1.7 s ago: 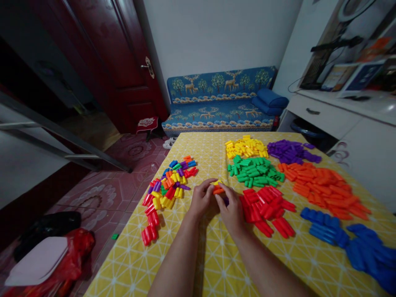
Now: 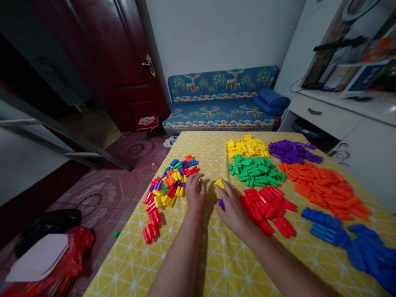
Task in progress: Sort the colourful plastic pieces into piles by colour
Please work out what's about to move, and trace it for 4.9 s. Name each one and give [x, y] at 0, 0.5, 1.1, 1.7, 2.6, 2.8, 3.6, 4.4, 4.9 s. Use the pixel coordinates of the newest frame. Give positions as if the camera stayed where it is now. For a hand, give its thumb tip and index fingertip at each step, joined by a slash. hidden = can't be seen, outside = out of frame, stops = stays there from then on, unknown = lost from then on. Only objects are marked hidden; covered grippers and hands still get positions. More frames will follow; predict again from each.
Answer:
yellow plastic piece: [219, 184] [214, 192] [218, 189] hidden hidden hidden [222, 191] [221, 194] [232, 176]
red plastic piece: [192, 171] [193, 169] [206, 181] [211, 181] [222, 191] [224, 193] hidden hidden hidden
red plastic piece: hidden hidden hidden [214, 192] [244, 195] hidden hidden hidden hidden
left hand: [201, 180]/[205, 176] [200, 178]/[198, 167] [208, 181]/[208, 177] [212, 181]/[215, 180] [220, 187]/[221, 197] [220, 189]/[221, 200] [224, 193]/[224, 186] [213, 185]/[215, 189] [208, 181]/[209, 194]
right hand: [218, 203]/[213, 187] [216, 197]/[210, 189] [217, 194]/[216, 182] [215, 195]/[214, 189] [233, 194]/[230, 184] [221, 195]/[216, 188] [230, 197]/[228, 191] [225, 192]/[221, 186] [235, 174]/[235, 172]

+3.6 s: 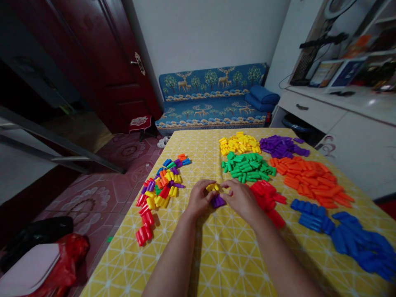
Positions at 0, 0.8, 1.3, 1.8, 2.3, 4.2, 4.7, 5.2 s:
yellow plastic piece: [213, 188] [212, 191] [224, 173] [234, 146] hidden hidden hidden hidden
yellow plastic piece: [203, 204] [203, 204] [203, 204] [198, 192] [202, 193] hidden hidden hidden
left hand: [217, 190]/[216, 183] [206, 183]/[209, 186] [201, 180]/[202, 192] [193, 177]/[197, 182] [195, 178]/[199, 182] [217, 188]/[217, 187] [217, 188]/[217, 187] [188, 180]/[189, 172]
right hand: [223, 193]/[221, 188] [218, 190]/[214, 184] [227, 171]/[227, 169] [225, 148]/[225, 145] [207, 194]/[202, 190] unknown

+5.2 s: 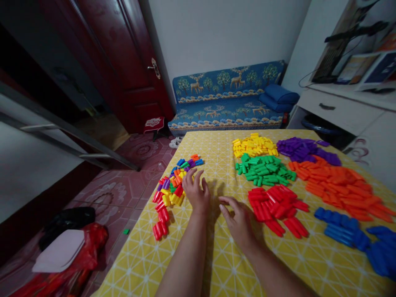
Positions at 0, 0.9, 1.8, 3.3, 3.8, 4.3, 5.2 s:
heap of mixed-colour plastic pieces: [174, 185] [185, 185] [188, 186] [198, 190] [200, 187] [194, 188] [194, 188]
orange plastic piece: hidden hidden hidden [214, 178] [214, 178] [223, 182] [227, 194]
left hand: [202, 180]/[203, 172] [211, 180]/[209, 169] [207, 167]/[204, 165] [188, 163]/[193, 165] [218, 203]/[215, 182] [220, 190]/[225, 184] [215, 185]/[218, 185]
right hand: [223, 205]/[219, 199] [223, 203]/[218, 201] [222, 204]/[217, 205] [222, 204]/[216, 204] [227, 203]/[228, 185] [227, 206]/[232, 182] [225, 197]/[224, 191]

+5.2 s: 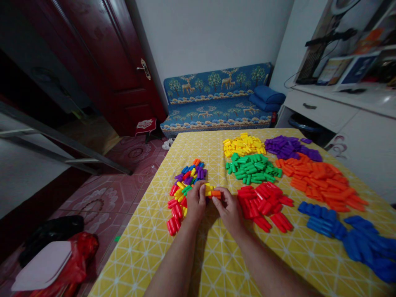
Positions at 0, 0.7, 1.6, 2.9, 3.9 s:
orange plastic piece: [217, 194] [213, 226] [213, 226] [213, 226] [214, 193]
bunch of yellow plastic pieces: [209, 190] [199, 182] [218, 191] [243, 137] hidden
left hand: [204, 185]/[208, 185] [201, 184]/[201, 178] [209, 192]/[214, 190] [209, 191]/[215, 190] [203, 184]/[206, 177]
right hand: [215, 197]/[214, 191] [220, 205]/[209, 189] [218, 194]/[220, 186] [239, 139]/[240, 135] [219, 195]/[216, 183]

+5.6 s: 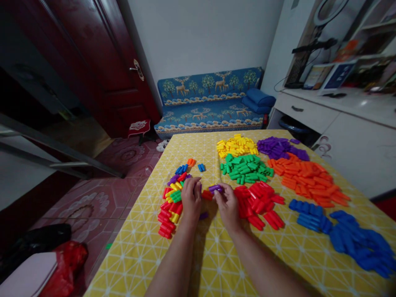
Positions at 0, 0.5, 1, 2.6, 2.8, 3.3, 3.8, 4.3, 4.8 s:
orange plastic piece: [207, 196] [207, 196] [207, 196] [207, 196] [207, 196] [207, 196] [210, 192] [210, 203] [206, 203]
purple plastic piece: [217, 189] [289, 146] hidden hidden hidden hidden hidden hidden hidden
purple plastic piece: hidden [201, 183] [202, 182] [297, 151] hidden hidden hidden hidden hidden
yellow plastic piece: hidden [211, 187] [211, 187] [211, 187] [211, 187] [211, 187] [216, 188] [219, 192] [212, 208]
left hand: [198, 183]/[201, 180] [201, 186]/[203, 178] [203, 186]/[201, 177] [206, 187]/[210, 192] [207, 186]/[210, 191] [200, 184]/[204, 187] [194, 183]/[198, 180] [199, 192]/[200, 182] [194, 190]/[199, 184]
right hand: [216, 191]/[217, 187] [284, 145]/[286, 145] unknown

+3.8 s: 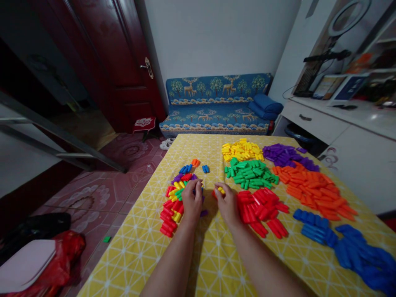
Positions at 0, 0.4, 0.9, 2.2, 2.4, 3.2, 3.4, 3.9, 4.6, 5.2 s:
orange plastic piece: [214, 194] [214, 205] [210, 205] [339, 190] [334, 193] hidden hidden hidden hidden hidden
yellow plastic piece: [221, 191] [224, 195] [215, 210] [220, 211] [220, 211] [220, 211] [220, 211] [220, 211] [213, 193] [214, 190]
small yellow plastic piece: hidden hidden [202, 188] [203, 185] [203, 185] [208, 195] [209, 199] [218, 199] [224, 198] [237, 149]
left hand: [199, 184]/[203, 181] [202, 193]/[204, 183] [198, 190]/[203, 185] [200, 185]/[203, 183] [200, 185]/[203, 183] [202, 183]/[207, 186] [206, 186]/[211, 188] [212, 190]/[214, 191] [217, 197]/[217, 195] [212, 192]/[215, 191]
right hand: [217, 190]/[214, 186] [217, 191]/[216, 187] [211, 209]/[207, 199] [339, 192]/[339, 186] [334, 194]/[331, 188] [210, 201]/[206, 190] [211, 202]/[207, 195] [225, 200]/[222, 197] [230, 199]/[227, 193] [236, 153]/[233, 148]

